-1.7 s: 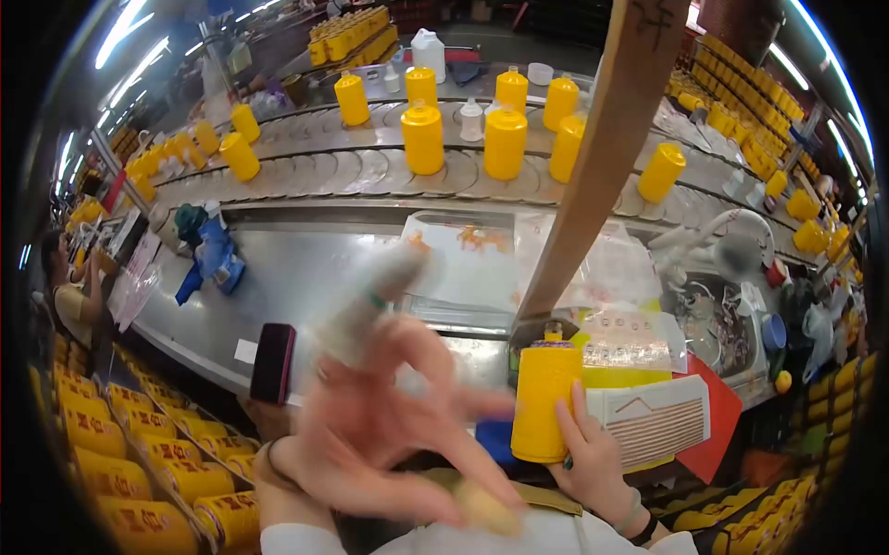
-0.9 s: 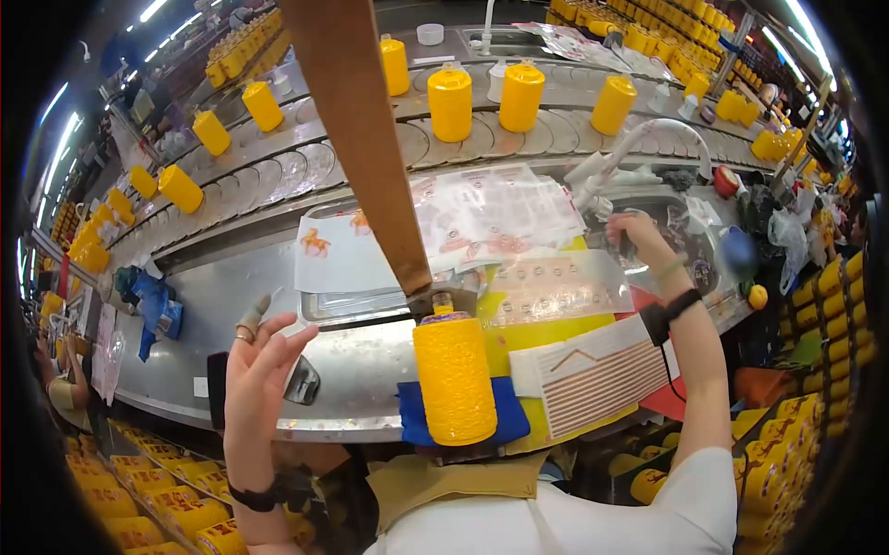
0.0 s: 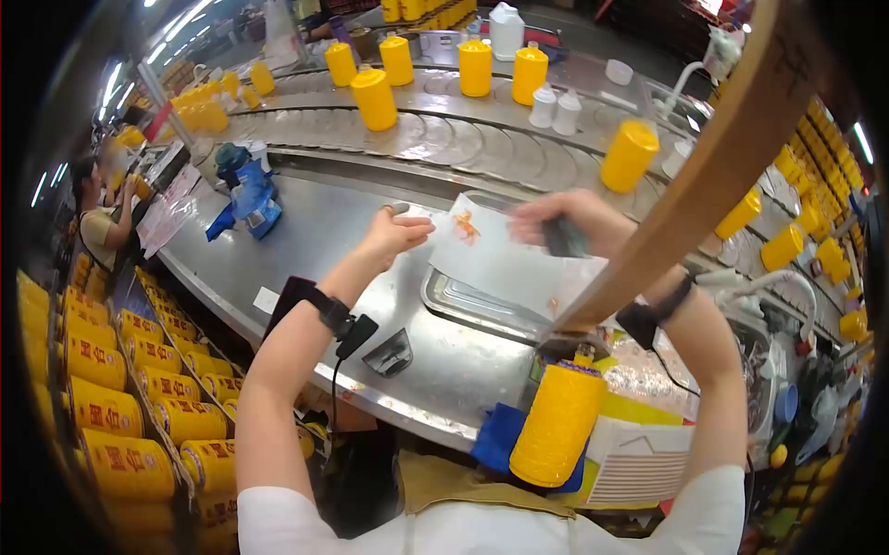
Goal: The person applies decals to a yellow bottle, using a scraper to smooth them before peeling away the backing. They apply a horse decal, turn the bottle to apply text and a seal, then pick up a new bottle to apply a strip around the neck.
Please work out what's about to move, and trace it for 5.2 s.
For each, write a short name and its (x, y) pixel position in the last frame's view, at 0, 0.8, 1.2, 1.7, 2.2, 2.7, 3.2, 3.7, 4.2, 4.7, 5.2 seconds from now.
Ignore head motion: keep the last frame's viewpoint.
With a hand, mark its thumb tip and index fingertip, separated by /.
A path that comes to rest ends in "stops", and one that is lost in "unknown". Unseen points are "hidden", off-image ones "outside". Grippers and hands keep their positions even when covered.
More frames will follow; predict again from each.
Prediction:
small dark scraper with green grip: (563, 236) (662, 365) (697, 426) (683, 442) (671, 455) (668, 460) (664, 464) (660, 469) (625, 496) (586, 502) (584, 505)
thin gold decal strip: (639, 440) (639, 440) (639, 440) (639, 440) (640, 438) (637, 426) (646, 421) (630, 450) (589, 466) (541, 479) (539, 483)
left hand: (427, 225)/(406, 210) (410, 203)/(412, 173) (396, 198)/(387, 177) (473, 315)/(455, 282) (504, 396)/(509, 387) (533, 484)/(530, 408) (543, 468)/(546, 419) (542, 466)/(544, 416) (555, 476)/(540, 408) (530, 493)/(528, 424) (527, 476)/(527, 432)
right hand: (528, 211)/(516, 215) (599, 247)/(582, 230) (703, 391)/(697, 373) (678, 452)/(672, 438) (660, 447)/(665, 437) (644, 431)/(650, 422) (652, 425)/(655, 423) (642, 459)/(643, 457) (599, 484)/(602, 481) (551, 489)/(557, 488) (550, 492)/(555, 492)

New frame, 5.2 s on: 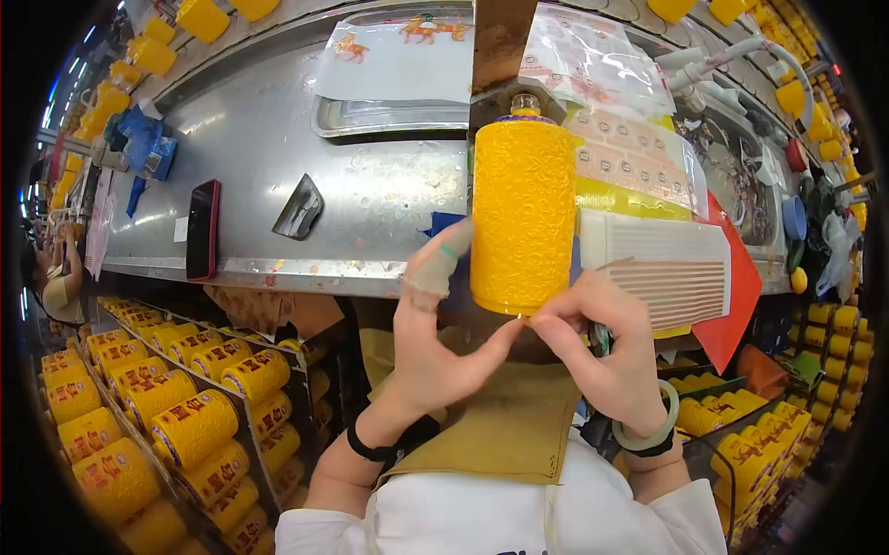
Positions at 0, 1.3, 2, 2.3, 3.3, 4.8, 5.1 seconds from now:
small dark scraper with green grip: (600, 339) (608, 326) (610, 321) stops
left hand: (501, 309)/(469, 231) (509, 313)/(463, 231) (506, 312)/(461, 231) (489, 317)/(458, 262) (520, 322)/(493, 281) (525, 321)/(506, 292) (510, 315)/(506, 296)
right hand: (541, 325)/(548, 324) (556, 312)/(568, 312) stops

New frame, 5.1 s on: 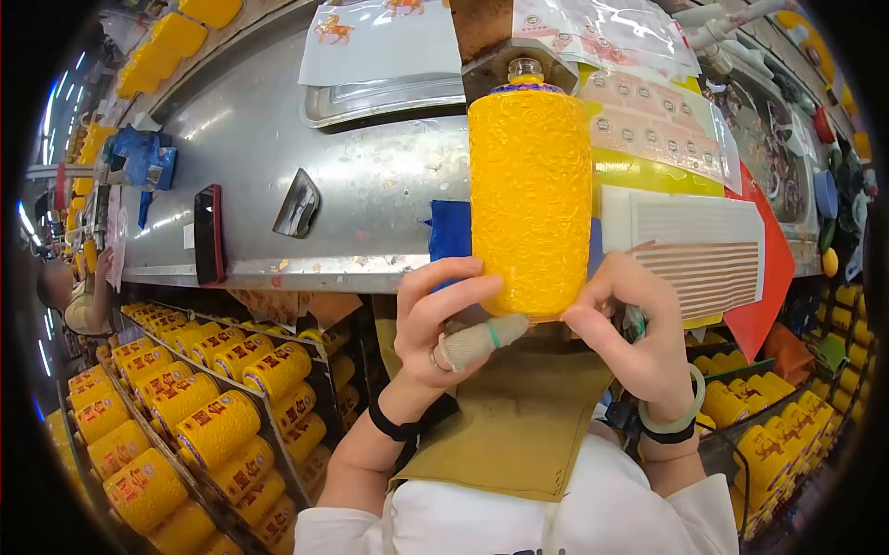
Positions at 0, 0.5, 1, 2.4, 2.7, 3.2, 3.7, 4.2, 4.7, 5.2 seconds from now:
small dark scraper with green grip: (632, 323) (644, 319) (648, 321) (650, 322) (650, 319) (649, 320) stops
thin gold decal strip: (547, 319) (560, 318) (554, 316) (560, 316) (563, 315) (565, 315) (560, 315) (556, 315) (551, 316) (549, 317)
left hand: (521, 315)/(511, 301) (514, 319)/(525, 311) (502, 304)/(500, 291) (521, 307)/(525, 306) (519, 310)/(534, 315) (518, 313)/(535, 322) (518, 311)/(526, 314) (508, 309)/(515, 308) (504, 308)/(499, 294) (509, 304)/(504, 294)
right hand: (570, 315)/(581, 315) (588, 312)/(594, 309) (591, 315)/(596, 311) (593, 315)/(598, 311) (595, 311)/(599, 304) (595, 314)/(600, 308) (590, 312)/(595, 306) (589, 311)/(595, 306) (586, 313)/(592, 306) (586, 319)/(592, 312)

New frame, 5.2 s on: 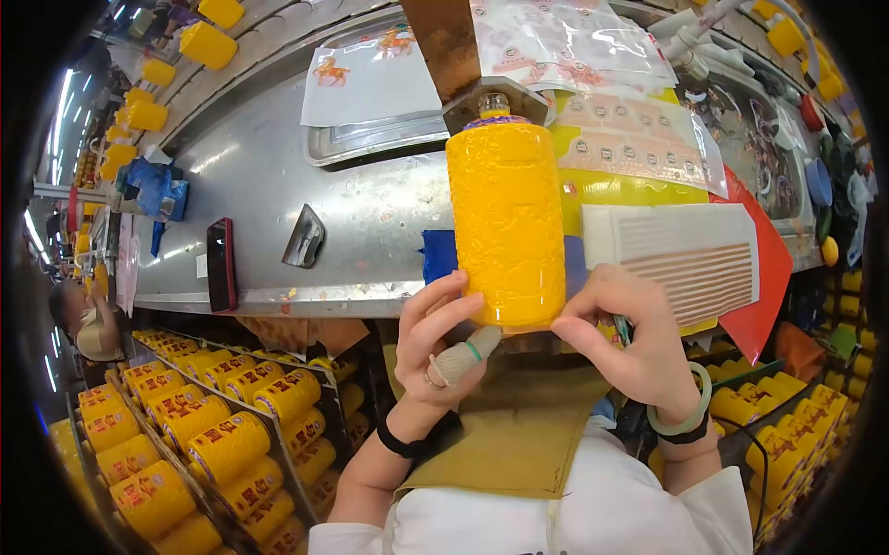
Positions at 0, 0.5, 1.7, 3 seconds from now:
right hand: (563, 328)/(569, 322) (559, 342)/(567, 336) (571, 302)/(575, 324) (569, 312)/(572, 314)

